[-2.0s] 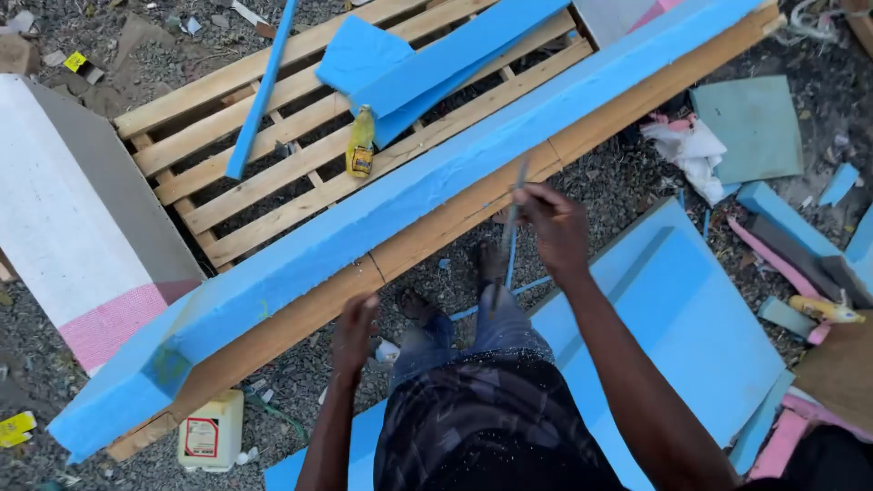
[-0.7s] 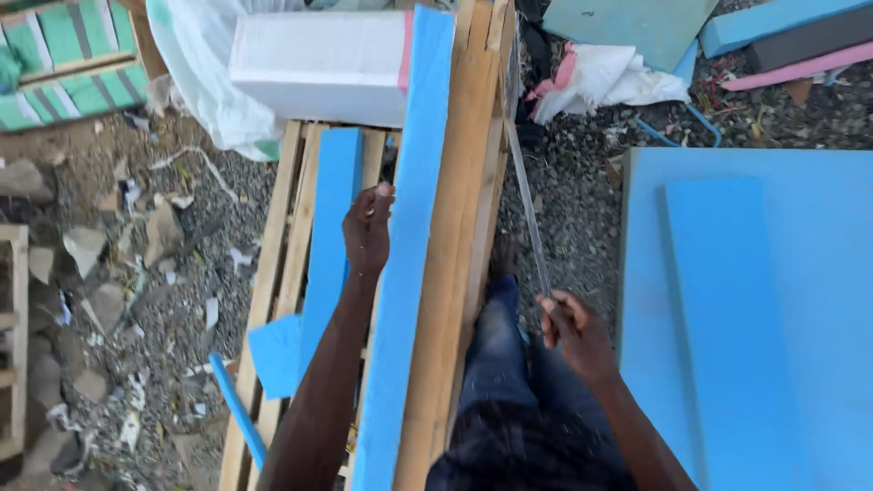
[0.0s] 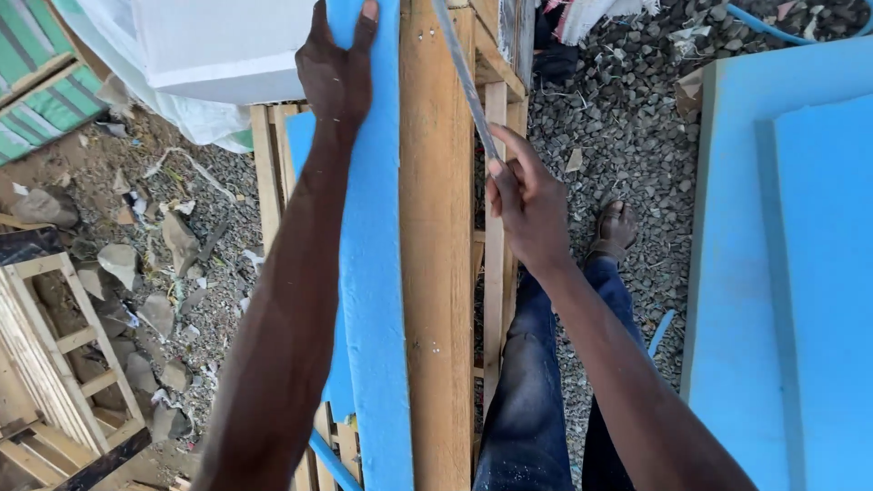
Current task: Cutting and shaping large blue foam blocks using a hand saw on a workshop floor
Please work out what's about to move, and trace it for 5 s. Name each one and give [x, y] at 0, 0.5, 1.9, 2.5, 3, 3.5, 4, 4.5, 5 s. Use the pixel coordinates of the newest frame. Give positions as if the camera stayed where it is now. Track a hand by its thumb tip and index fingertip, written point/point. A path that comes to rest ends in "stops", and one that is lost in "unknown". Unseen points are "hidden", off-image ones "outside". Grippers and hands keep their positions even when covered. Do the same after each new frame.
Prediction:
thin metal saw blade: [465, 79] [444, 64] [476, 114] [471, 112] [457, 123] [458, 160] [444, 149] [458, 194] [458, 211]
long rough-edged blue foam strip: [374, 245] [387, 281] [378, 316] [378, 334] [379, 329] [381, 318] [386, 343] [387, 351] [390, 358]
left hand: [368, 7]/outside [348, 28]/[328, 62] [341, 95]/[320, 109] [379, 190]/[361, 193] unknown
right hand: [494, 166]/[489, 129] [473, 100]/[459, 69] [527, 155]/[501, 124] [493, 124]/[465, 102] [493, 155]/[470, 127] [525, 206]/[525, 203] [493, 175]/[499, 191] [522, 231]/[523, 245] [521, 251]/[526, 263]

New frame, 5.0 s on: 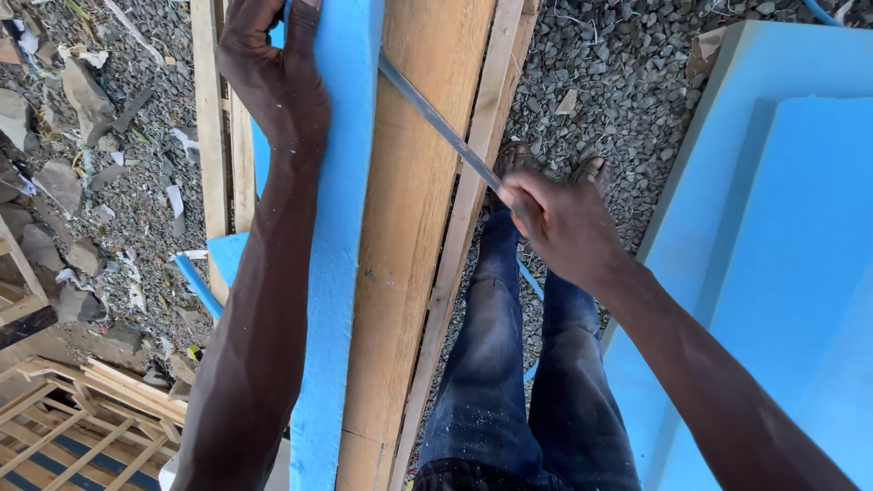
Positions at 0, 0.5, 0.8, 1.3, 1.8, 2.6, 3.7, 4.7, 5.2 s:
thin metal saw blade: [439, 123] [426, 148] [435, 189] [422, 207] [413, 179] [404, 214] [398, 276] [387, 294] [395, 329]
long rough-edged blue foam strip: [329, 286] [335, 288] [337, 289] [331, 314] [338, 268] [338, 290] [328, 325] [328, 337] [327, 339]
left hand: outside outside outside [277, 13]/[244, 71] [313, 156]/[293, 133] [306, 151]/[295, 150] [310, 262]/[291, 242] [297, 264]/[280, 259] [291, 265]/[272, 262]
right hand: [504, 188]/[504, 202] [486, 205]/[486, 214] [500, 255]/[497, 266] [485, 281]/[480, 276] [447, 215]/[459, 223] [446, 263]/[448, 254] [449, 321]/[445, 335] [420, 340]/[427, 338] [435, 373]/[446, 378]

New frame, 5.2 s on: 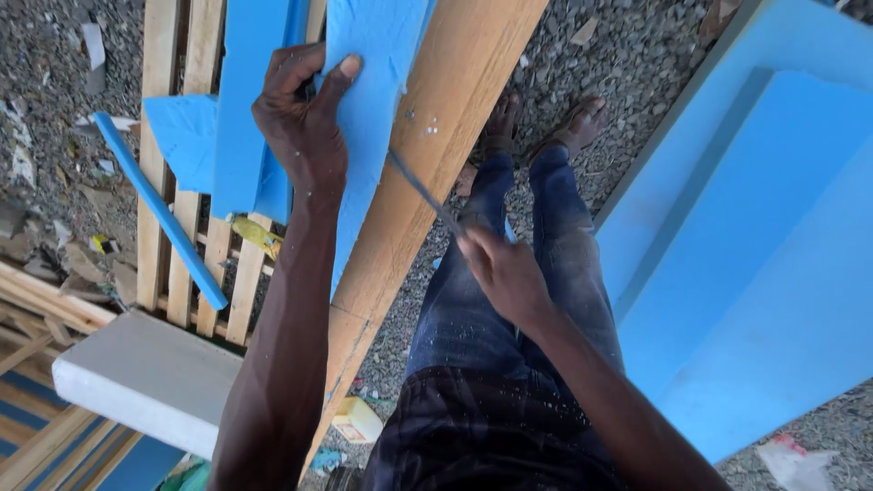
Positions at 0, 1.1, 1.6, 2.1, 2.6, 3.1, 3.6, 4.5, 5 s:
thin metal saw blade: [424, 192] [401, 207] [405, 244] [401, 263] [388, 264] [379, 268] [374, 270] [370, 331] [381, 332]
long rough-edged blue foam strip: [362, 177] [328, 237] [339, 253] [333, 258] [314, 289] [308, 290] [289, 304] [285, 310] [274, 346]
left hand: [351, 64]/[332, 51] [316, 190]/[307, 172] [320, 189]/[309, 176] [313, 196]/[302, 183] [303, 249]/[268, 226] [291, 279]/[285, 273] [273, 286]/[272, 280] [271, 291]/[265, 285] [265, 355]/[250, 340]
right hand: [461, 241]/[467, 252] [444, 254]/[444, 251] [438, 286]/[443, 296] [434, 314]/[436, 311] [423, 308]/[425, 312] [414, 301]/[413, 304] [403, 311]/[410, 316] [392, 369]/[390, 364] [407, 374]/[407, 375]

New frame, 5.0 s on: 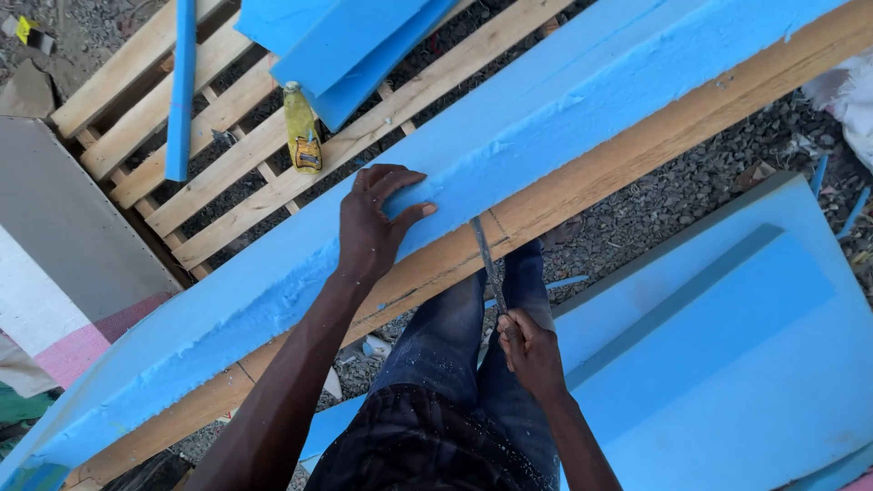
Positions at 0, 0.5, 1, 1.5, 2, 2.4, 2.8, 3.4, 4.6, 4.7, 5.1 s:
thin metal saw blade: [488, 262] [473, 246] [447, 226] [430, 241] [427, 280] [428, 277] [430, 288] [411, 273] [375, 294] [366, 293] [356, 317]
long rough-edged blue foam strip: [450, 198] [441, 198] [431, 206] [420, 225] [417, 224] [407, 229] [380, 242] [369, 247] [349, 257] [356, 247] [355, 237]
left hand: [433, 202]/[421, 177] [422, 195]/[418, 183] [427, 193]/[418, 186] [425, 195]/[418, 185] [420, 203]/[415, 189] [407, 216]/[398, 198] [338, 261]/[328, 244] [326, 260]/[323, 253] [291, 263]/[291, 256] [302, 261]/[297, 251] [297, 258]/[292, 249]
right hand: [503, 317]/[492, 320] [481, 301]/[471, 303] [452, 293]/[445, 296] [443, 318]/[435, 313] [429, 355]/[427, 359] [431, 350]/[425, 348] [426, 358]/[419, 360] [399, 334]/[395, 343] [365, 351]/[362, 347] [360, 350]/[355, 352] [363, 379]/[359, 382]

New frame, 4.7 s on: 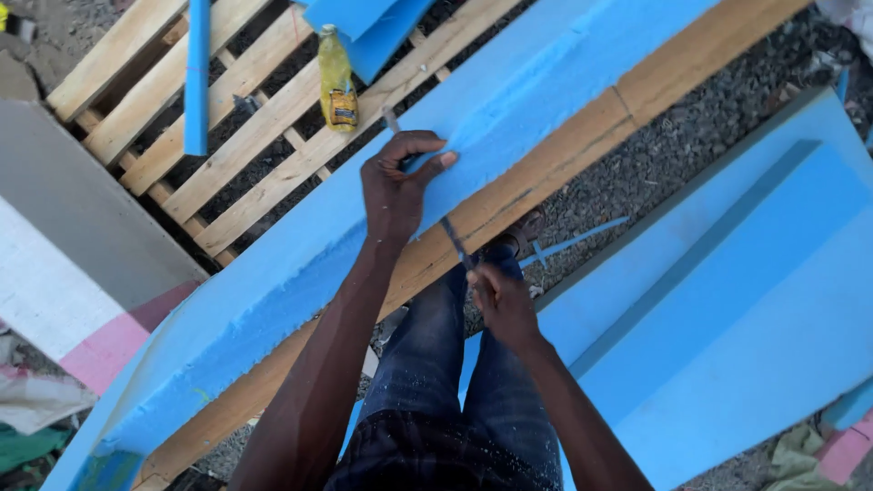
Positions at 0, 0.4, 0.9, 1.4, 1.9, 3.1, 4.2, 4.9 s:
thin metal saw blade: [453, 237] [446, 267] [450, 277] [447, 278] [442, 274] [470, 298] stops
long rough-edged blue foam strip: [505, 136] [486, 125] [568, 149] [601, 133] [788, 79] stops
left hand: [454, 153]/[446, 144] [445, 153]/[438, 145] [487, 196]/[488, 179] [505, 181]/[493, 172] [571, 69]/[518, 39] [588, 79]/[533, 38] outside outside
right hand: [477, 282]/[468, 288] [478, 318]/[469, 323] [473, 326]/[468, 336] [476, 329]/[466, 330] [471, 330]/[462, 342] outside outside outside

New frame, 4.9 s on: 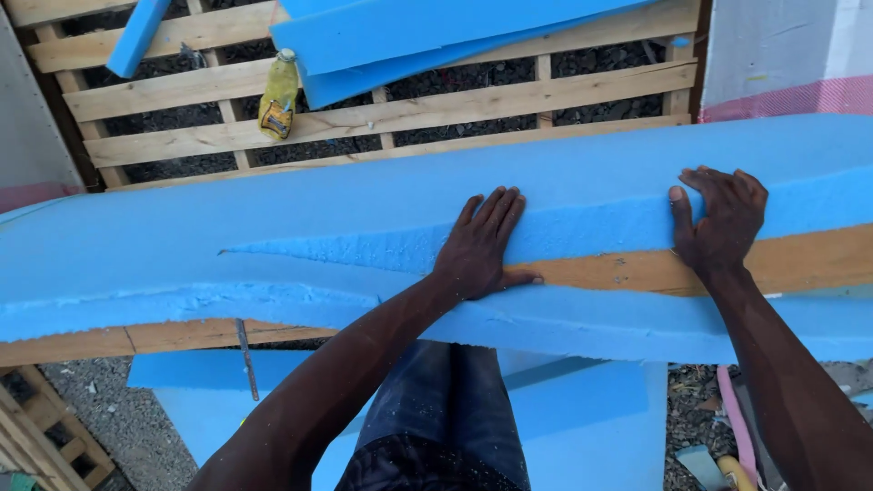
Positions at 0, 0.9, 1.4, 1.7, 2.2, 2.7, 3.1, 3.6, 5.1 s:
left hand: [539, 280]/[522, 198] [584, 222]/[539, 190] [701, 213]/[684, 156] [743, 162]/[674, 134] [839, 137]/[783, 109] [863, 207]/outside outside [851, 45]/[838, 24] [483, 149]/[461, 137]
right hand: [677, 188]/[682, 178] [707, 180]/[716, 161] outside outside outside outside outside outside outside

